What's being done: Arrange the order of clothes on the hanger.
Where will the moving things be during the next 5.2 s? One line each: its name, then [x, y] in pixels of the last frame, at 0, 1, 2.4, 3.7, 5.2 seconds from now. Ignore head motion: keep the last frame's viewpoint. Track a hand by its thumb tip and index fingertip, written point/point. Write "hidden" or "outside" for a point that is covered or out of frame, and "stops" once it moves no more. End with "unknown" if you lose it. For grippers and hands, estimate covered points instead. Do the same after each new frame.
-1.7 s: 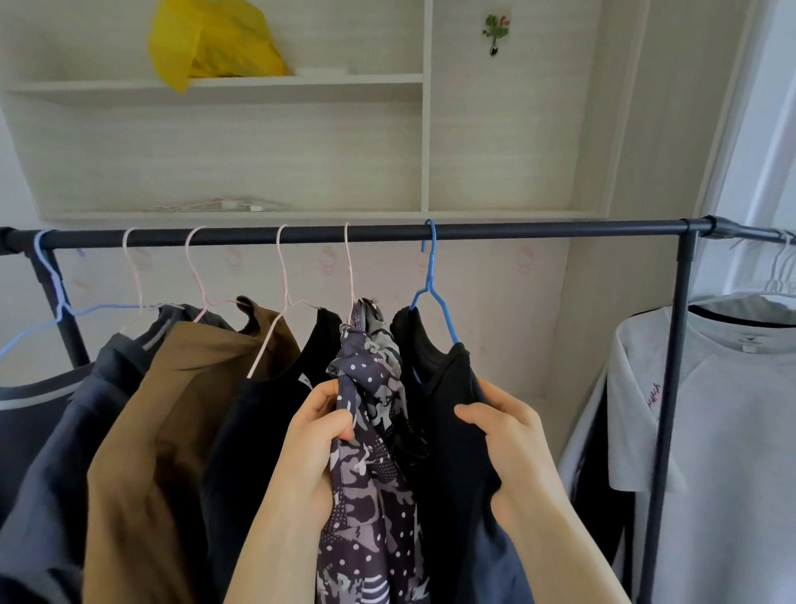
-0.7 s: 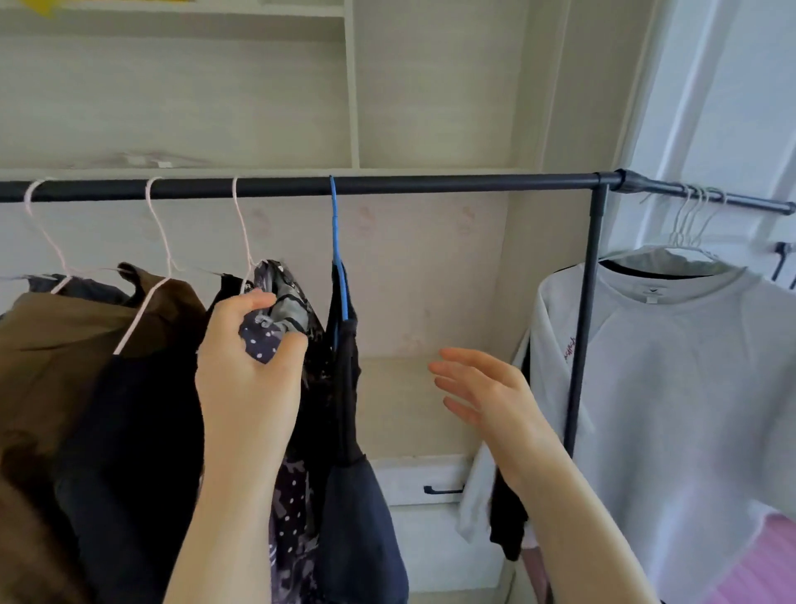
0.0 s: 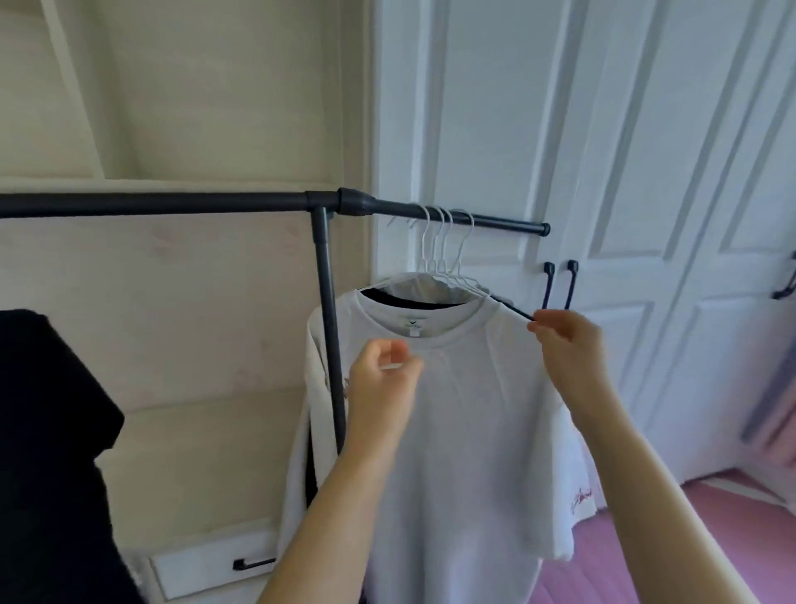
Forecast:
white T-shirt with red sleeve lettering: [448, 448] [425, 437] outside outside [50, 603]
black T-shirt with white lettering: [404, 300] [369, 481] outside [143, 554] [180, 527]
left hand: [414, 360]/[411, 346] [525, 318]/[486, 307] outside/[290, 545] outside outside
right hand: [538, 329]/[530, 314] [510, 314]/[518, 334] [428, 601]/outside outside [76, 392]/[92, 404]

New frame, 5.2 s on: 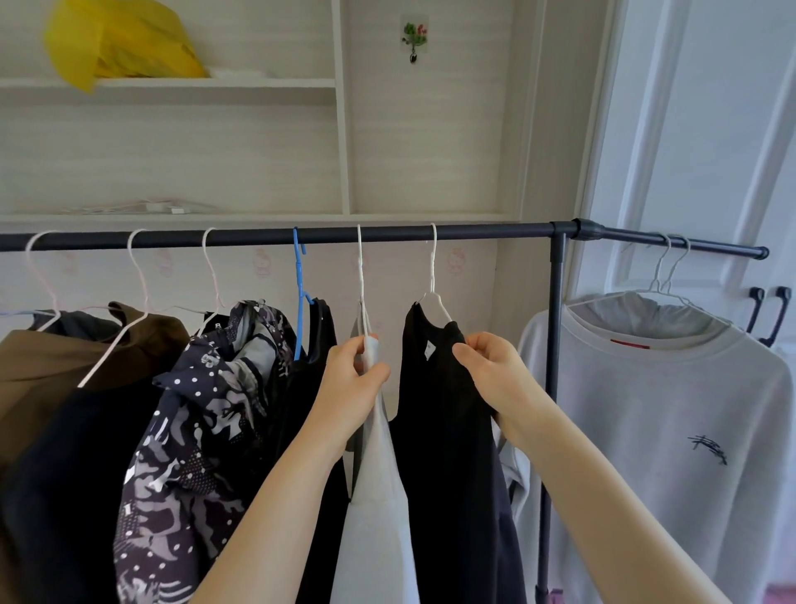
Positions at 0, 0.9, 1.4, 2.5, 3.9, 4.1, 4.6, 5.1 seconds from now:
black T-shirt with white lettering: [448, 467] [440, 429] stops
light grey sweatshirt with black logo: [659, 455] [659, 455] [659, 455] [675, 427] outside outside [549, 571] [524, 458]
sheer pale grey jacket: [641, 318] [641, 318] [641, 318] [762, 337] outside outside [706, 584] [613, 433]
left hand: [382, 365]/[385, 338] [539, 388]/[544, 347] [717, 341]/[682, 322] outside/[735, 290] outside outside/[767, 436] [637, 436]/[617, 364] [551, 338]/[553, 298]
right hand: [457, 347]/[452, 358] [635, 420]/[616, 411] [794, 336]/[786, 326] [761, 305]/outside outside outside [703, 388]/[699, 420] [620, 304]/[615, 312]

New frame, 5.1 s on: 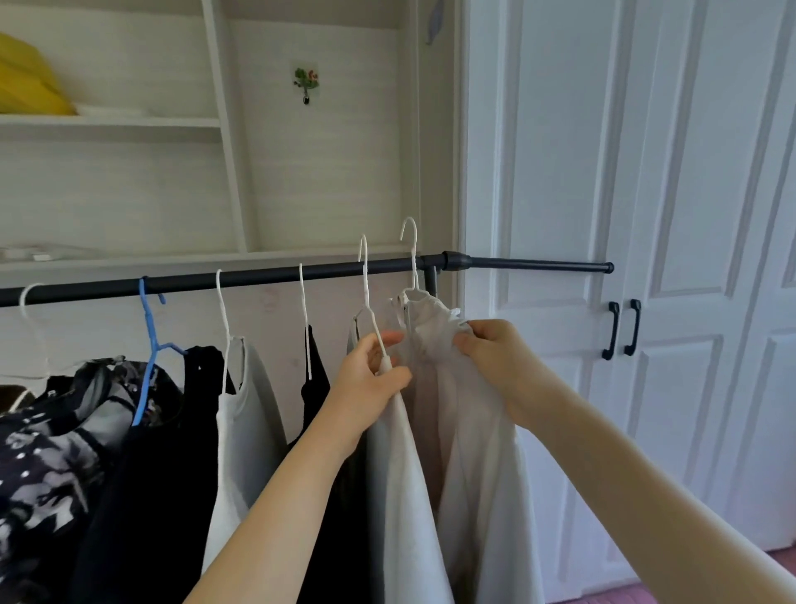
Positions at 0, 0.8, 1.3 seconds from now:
light grey sweatshirt with black logo: [400, 498] [411, 485] [408, 520]
sheer pale grey jacket: [473, 461] [473, 455] [461, 472]
left hand: [404, 374]/[407, 333] [410, 376]/[407, 344] [399, 378]/[389, 349]
right hand: [462, 336]/[455, 345] [469, 357]/[475, 368] [456, 365]/[457, 378]

